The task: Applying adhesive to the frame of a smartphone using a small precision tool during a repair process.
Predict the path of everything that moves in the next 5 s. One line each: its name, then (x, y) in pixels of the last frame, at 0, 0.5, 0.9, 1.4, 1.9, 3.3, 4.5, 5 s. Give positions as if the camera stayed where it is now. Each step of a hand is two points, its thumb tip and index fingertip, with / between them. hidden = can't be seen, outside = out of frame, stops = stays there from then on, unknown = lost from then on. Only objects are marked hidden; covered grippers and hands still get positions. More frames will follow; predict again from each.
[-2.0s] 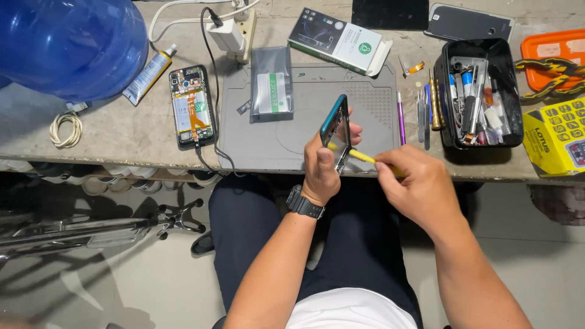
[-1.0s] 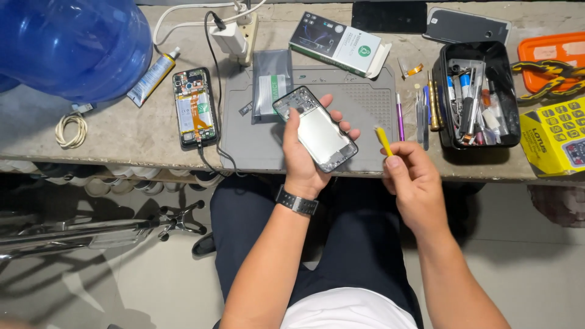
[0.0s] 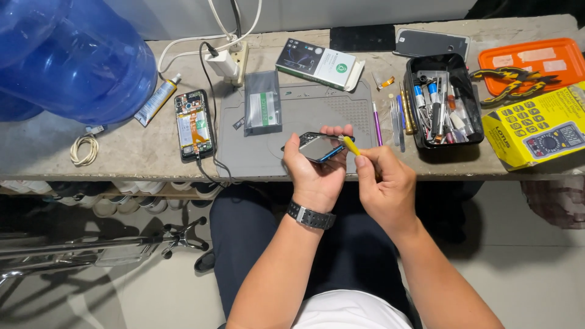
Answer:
teal and black phone frame: (321, 147) (314, 148) (312, 149) (293, 147) (306, 151) (304, 140) stops
small yellow brush: (356, 151) (356, 150) (363, 150) (373, 144) (364, 150) (339, 153) stops
left hand: (296, 133)/(326, 132) (290, 134)/(319, 131) (285, 133)/(315, 128) (296, 144)/(287, 112) (325, 157)/(310, 117) (320, 142)/(314, 121) stops
right hand: (364, 156)/(356, 157) (366, 156)/(358, 158) (371, 154)/(364, 157) (380, 148)/(370, 150) (372, 155)/(365, 151) (347, 155)/(344, 155) stops

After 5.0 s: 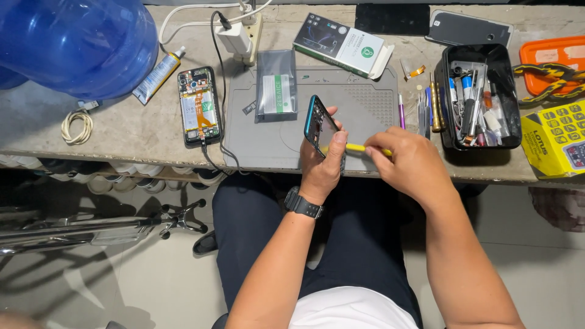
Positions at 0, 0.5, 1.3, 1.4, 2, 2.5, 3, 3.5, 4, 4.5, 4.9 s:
small yellow brush: (361, 148) (362, 145) (358, 166) (360, 164) (369, 161) (372, 154) (380, 138) (360, 117) (364, 120) stops
left hand: (341, 133)/(333, 111) (343, 134)/(335, 110) (345, 134)/(337, 112) (346, 134)/(338, 113) (338, 130)/(332, 109) (325, 124)/(321, 109) (326, 123)/(322, 106) (341, 123)/(341, 108) (337, 120)/(333, 120) (338, 122)/(334, 122) (335, 116)/(334, 116)
right hand: (371, 151)/(366, 150) (371, 148)/(367, 146) (367, 167)/(357, 166) (369, 164)/(360, 164) (376, 162)/(367, 158) (379, 157)/(372, 154) (385, 141)/(378, 138) (373, 129)/(362, 121) (358, 135)/(355, 126) (354, 137)/(350, 135) (351, 137)/(349, 134)

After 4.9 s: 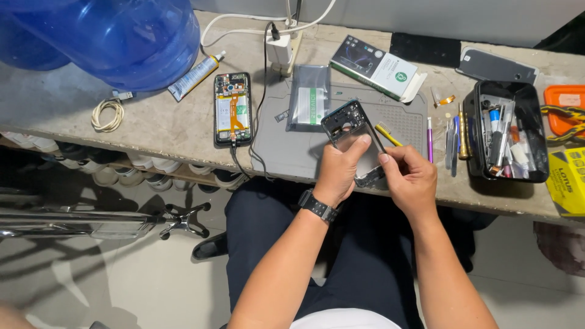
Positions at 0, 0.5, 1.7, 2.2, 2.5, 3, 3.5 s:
teal and black phone frame: (355, 143) (358, 144) (377, 135) stops
left hand: (371, 133)/(369, 132) (375, 135)/(367, 129) (365, 140)/(363, 133) (367, 136)/(364, 130) (368, 135)/(365, 129) (366, 136)/(364, 130) (385, 144)/(337, 111)
right hand: (384, 154)/(382, 152) (391, 155)/(385, 156) (409, 150)/(402, 150) stops

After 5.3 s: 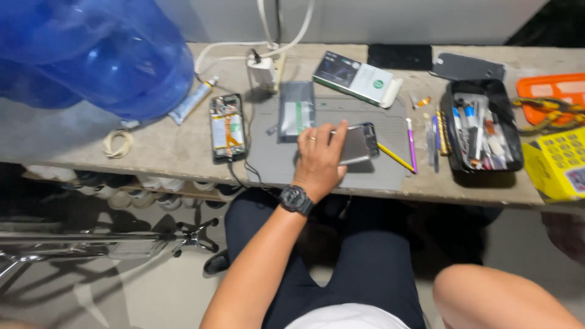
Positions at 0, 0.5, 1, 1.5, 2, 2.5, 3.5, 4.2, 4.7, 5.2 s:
teal and black phone frame: (346, 145) (346, 148) (345, 149) (342, 152) (361, 140) (363, 129) (360, 78) (353, 78) (349, 76) (327, 59)
black, white and green cardboard box: (356, 79) (356, 79) (356, 79) (356, 79) (356, 79) (356, 79) (356, 79) (351, 85) (348, 84) (330, 68)
left hand: (338, 160)/(345, 124) (347, 156)/(345, 127) (338, 165)/(344, 127) (330, 160)/(342, 128) (328, 152)/(319, 119) stops
right hand: outside (331, 184)/(308, 180) (374, 146)/(373, 125) (374, 155)/(376, 137) (401, 149)/(405, 131) (399, 146)/(408, 131) (386, 89)/(394, 77) (352, 101)/(356, 67) (349, 95)/(347, 61) (334, 80)/(321, 43)

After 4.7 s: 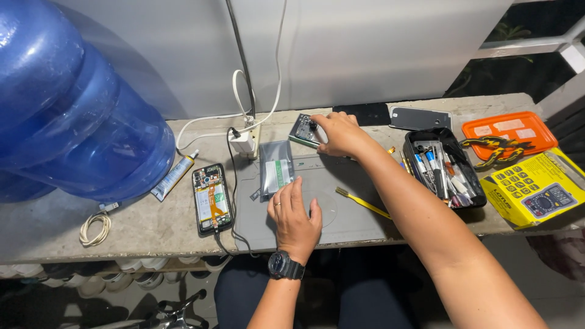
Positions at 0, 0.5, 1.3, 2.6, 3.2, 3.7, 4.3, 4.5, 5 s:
teal and black phone frame: (318, 133) (296, 120) (292, 127) (296, 126) stops
small yellow brush: (364, 203) (364, 203) (364, 203) (354, 194) (394, 197) stops
black, white and green cardboard box: (318, 139) (300, 127) (295, 134) (301, 130) stops
left hand: (313, 202)/(299, 178) (312, 201)/(299, 179) (312, 202)/(299, 179) (311, 200)/(300, 181) (314, 200)/(303, 182) (313, 200)/(303, 182) (310, 201)/(309, 191) (311, 202)/(311, 196) (305, 202)/(308, 200)
right hand: (320, 149)/(313, 120) (304, 137)/(289, 107) (297, 141)/(281, 114) (359, 201)/(352, 193) (360, 202)/(354, 197) (340, 207)/(333, 207) (336, 209)/(331, 210) stops

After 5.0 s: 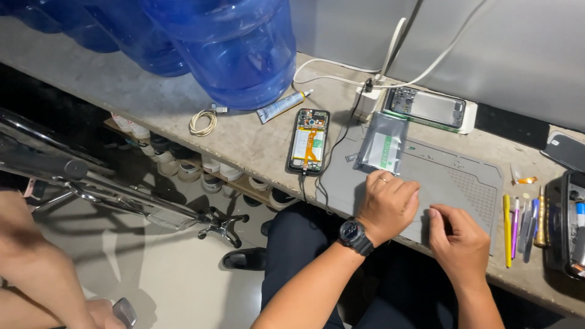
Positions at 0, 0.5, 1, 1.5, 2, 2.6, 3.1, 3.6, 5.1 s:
left hand: (412, 190)/(417, 189) (410, 190)/(414, 190) (412, 191)/(416, 190) (412, 191)/(416, 190) (413, 191)/(420, 188) (422, 197)/(425, 184) (299, 143)/(291, 127) (320, 148)/(293, 132) (318, 152)/(289, 119)
right hand: (435, 212)/(430, 212) (433, 210)/(429, 210) (438, 210)/(435, 207) (447, 211)/(450, 209) (443, 213)/(445, 214) (455, 214)/(452, 217) (454, 215)/(448, 218) (451, 216)/(447, 219) (448, 215)/(444, 221)

